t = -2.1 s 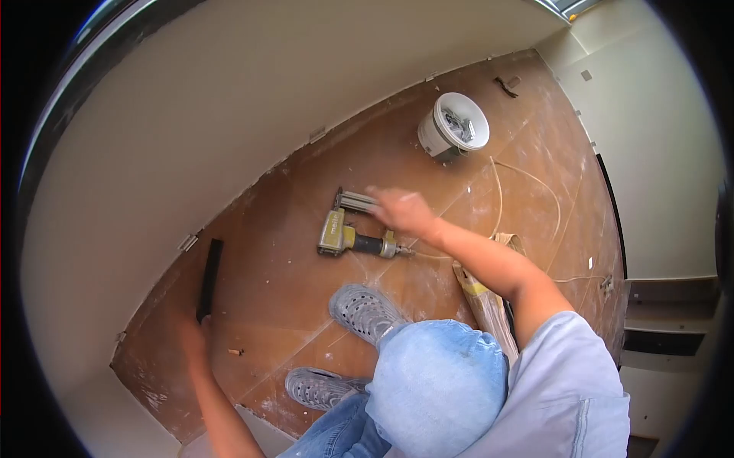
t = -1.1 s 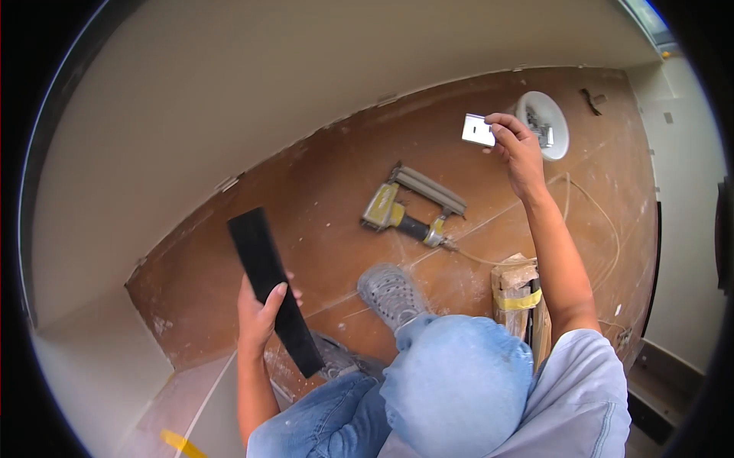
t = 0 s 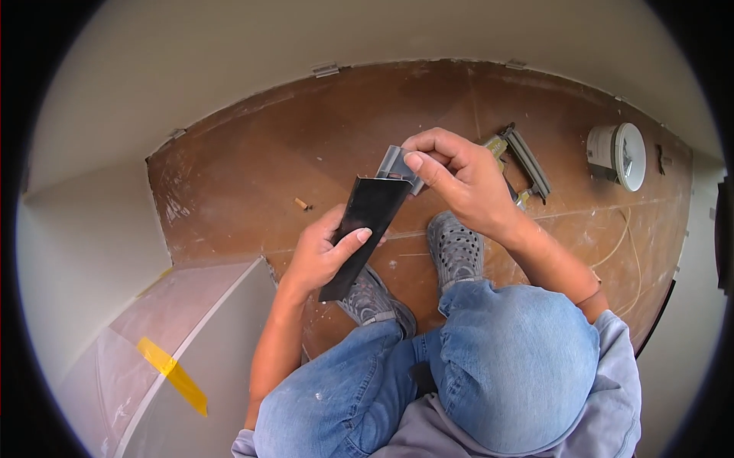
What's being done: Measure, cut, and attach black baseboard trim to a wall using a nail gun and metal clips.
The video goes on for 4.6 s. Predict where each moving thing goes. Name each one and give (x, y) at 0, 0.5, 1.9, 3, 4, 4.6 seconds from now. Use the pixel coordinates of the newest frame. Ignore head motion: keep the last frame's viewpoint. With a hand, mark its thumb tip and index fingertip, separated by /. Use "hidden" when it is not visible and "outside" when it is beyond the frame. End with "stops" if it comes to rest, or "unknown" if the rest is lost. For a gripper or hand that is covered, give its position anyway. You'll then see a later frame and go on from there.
short black baseboard trim piece: (362, 237) (366, 231) hidden (312, 251) stops
silver metal clip: (400, 168) (389, 163) (370, 170) hidden (173, 235) (170, 233)
yellow-green pneumatic nail gun: (512, 167) (512, 167) (512, 167) (509, 156) (223, 179) (228, 183)
left hand: (370, 233)/(370, 215) (374, 224)/(368, 201) (330, 187)/(317, 182) (180, 212)/(179, 213) (170, 240)/(175, 239) (165, 236)/(173, 231)
right hand: (412, 159)/(406, 157) (402, 156)/(393, 152) (375, 164)/(372, 163) (504, 178)/(519, 141) (255, 183)/(220, 164) (259, 182)/(226, 171)

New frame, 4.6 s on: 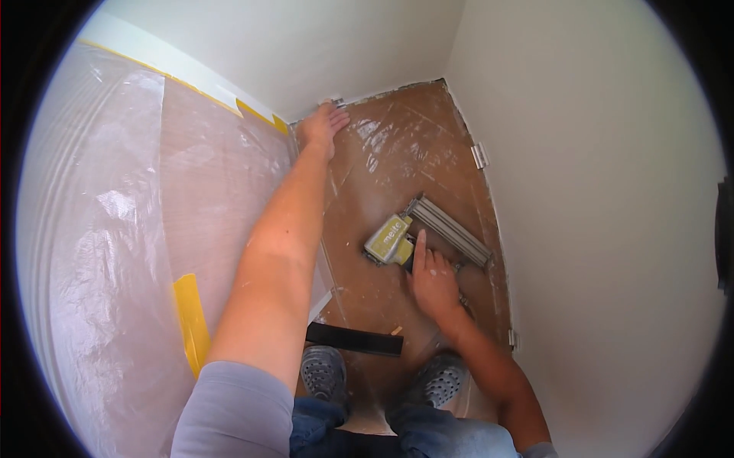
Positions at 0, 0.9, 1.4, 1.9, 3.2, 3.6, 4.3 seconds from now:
yellow-green pneumatic nail gun: (415, 238) (392, 195) (385, 169) (385, 166) (363, 146) (358, 142) (356, 141)
right hand: (414, 272)/(428, 233) (399, 221)/(397, 186) (395, 201)/(385, 162) (390, 194)/(383, 159) (360, 166)/(358, 138) (353, 162)/(350, 134) (349, 160)/(350, 134)

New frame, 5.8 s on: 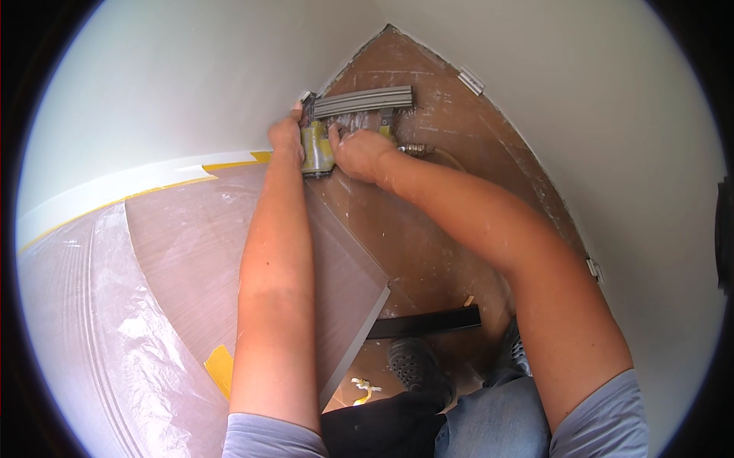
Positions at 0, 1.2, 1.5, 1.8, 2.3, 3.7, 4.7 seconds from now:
yellow-green pneumatic nail gun: hidden (342, 129) (345, 131) (352, 137) (368, 132) (348, 123) (350, 125)
left hand: (299, 103)/(301, 110) (300, 103)/(300, 110) (301, 104)/(302, 112) (299, 104)/(305, 111) (300, 104)/(307, 111) (329, 144)/(312, 132) (331, 145)/(310, 133)

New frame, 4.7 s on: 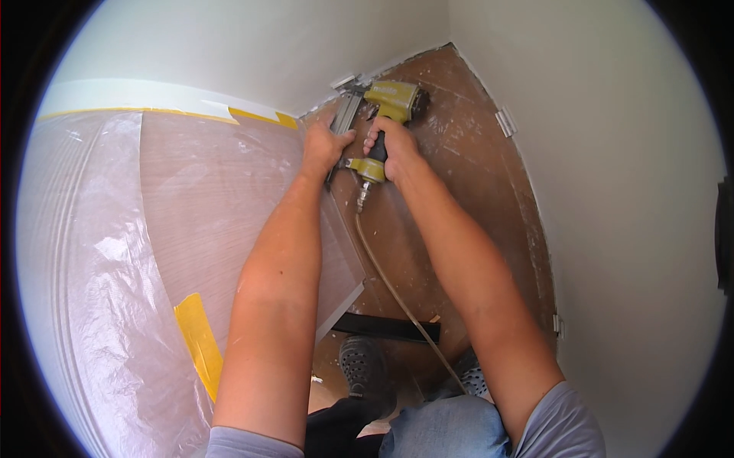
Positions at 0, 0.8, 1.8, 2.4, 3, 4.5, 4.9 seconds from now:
short black baseboard trim piece: (385, 329) (385, 329) (385, 329) (385, 329) (385, 329) (385, 329) (384, 301)
silver metal clip: (345, 82) (345, 82) (345, 82) (394, 90) (416, 91) (485, 414) (485, 414)
yellow-green pneumatic nail gun: (378, 120) (378, 120) (402, 145) (433, 203) (474, 266) (458, 455) outside
left hand: (353, 132)/(337, 114) (354, 130)/(340, 112) (333, 103)/(323, 103) (383, 95)/(372, 96) (413, 94)/(410, 87) (472, 376)/(485, 375) (379, 288)/(388, 266)
right hand: (371, 124)/(376, 127) (372, 124)/(375, 126) (401, 148)/(403, 151) (435, 212)/(439, 216) (464, 287)/(464, 276) outside outside

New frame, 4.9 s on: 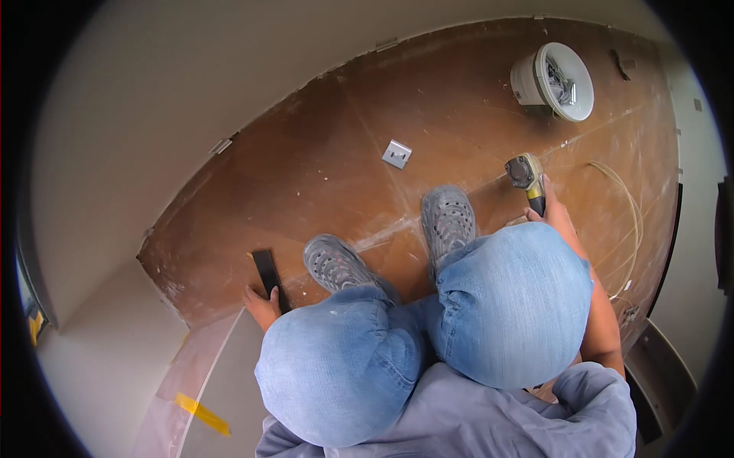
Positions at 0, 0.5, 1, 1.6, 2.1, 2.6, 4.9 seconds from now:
short black baseboard trim piece: (272, 286) (278, 287) (277, 284) (276, 258) (240, 289) (180, 346) hidden
yellow-green pneumatic nail gun: (530, 183) (544, 194) (597, 158) (583, 128) (570, 123) (621, 222) (616, 421)
white bucket of metal clips: (555, 82) (555, 82) (555, 82) (560, 87) (549, 83) (612, 190) (635, 388)
left hand: (270, 287)/(245, 283) (281, 285)/(260, 284) (279, 287)/(267, 291) (272, 264)/(263, 270) (257, 278)/(242, 268) (180, 368)/(177, 340) unknown
right hand: (527, 213)/(545, 178) (541, 213)/(560, 183) (595, 147)/(591, 156) (573, 118)/(570, 125) (562, 112)/(557, 118) (618, 224)/(609, 224) (638, 390)/(629, 388)

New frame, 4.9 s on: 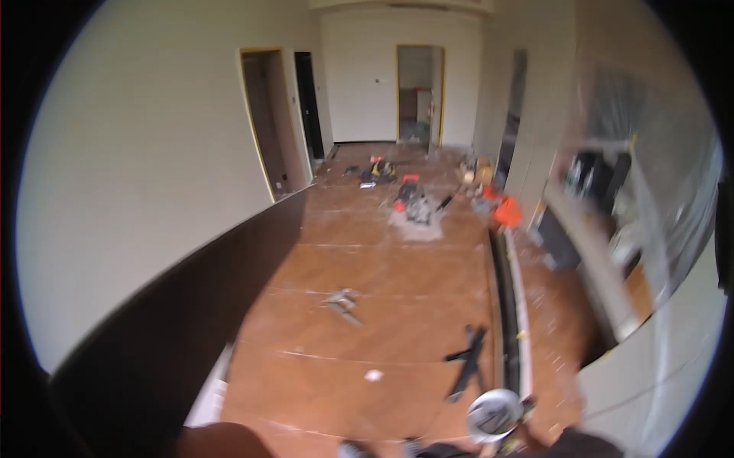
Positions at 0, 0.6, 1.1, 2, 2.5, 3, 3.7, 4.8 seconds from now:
short black baseboard trim piece: (189, 315) (174, 202) (223, 177) (272, 222) (288, 208) (296, 170) (271, 166) (233, 187)
yellow-green pneumatic nail gun: (526, 412) hidden hidden (367, 274) (358, 243) (367, 189) (336, 165) (259, 173)
white bucket of metal clips: (494, 416) (447, 389) (408, 363) (358, 281) (354, 251) (361, 201) (328, 178) (254, 181)
right hand: (493, 414)/(494, 410) (406, 349)/(408, 347) (396, 346)/(400, 347) (354, 277)/(357, 281) (348, 242)/(352, 246) (356, 195)/(361, 199) (331, 172)/(335, 174) (260, 176)/(260, 178)

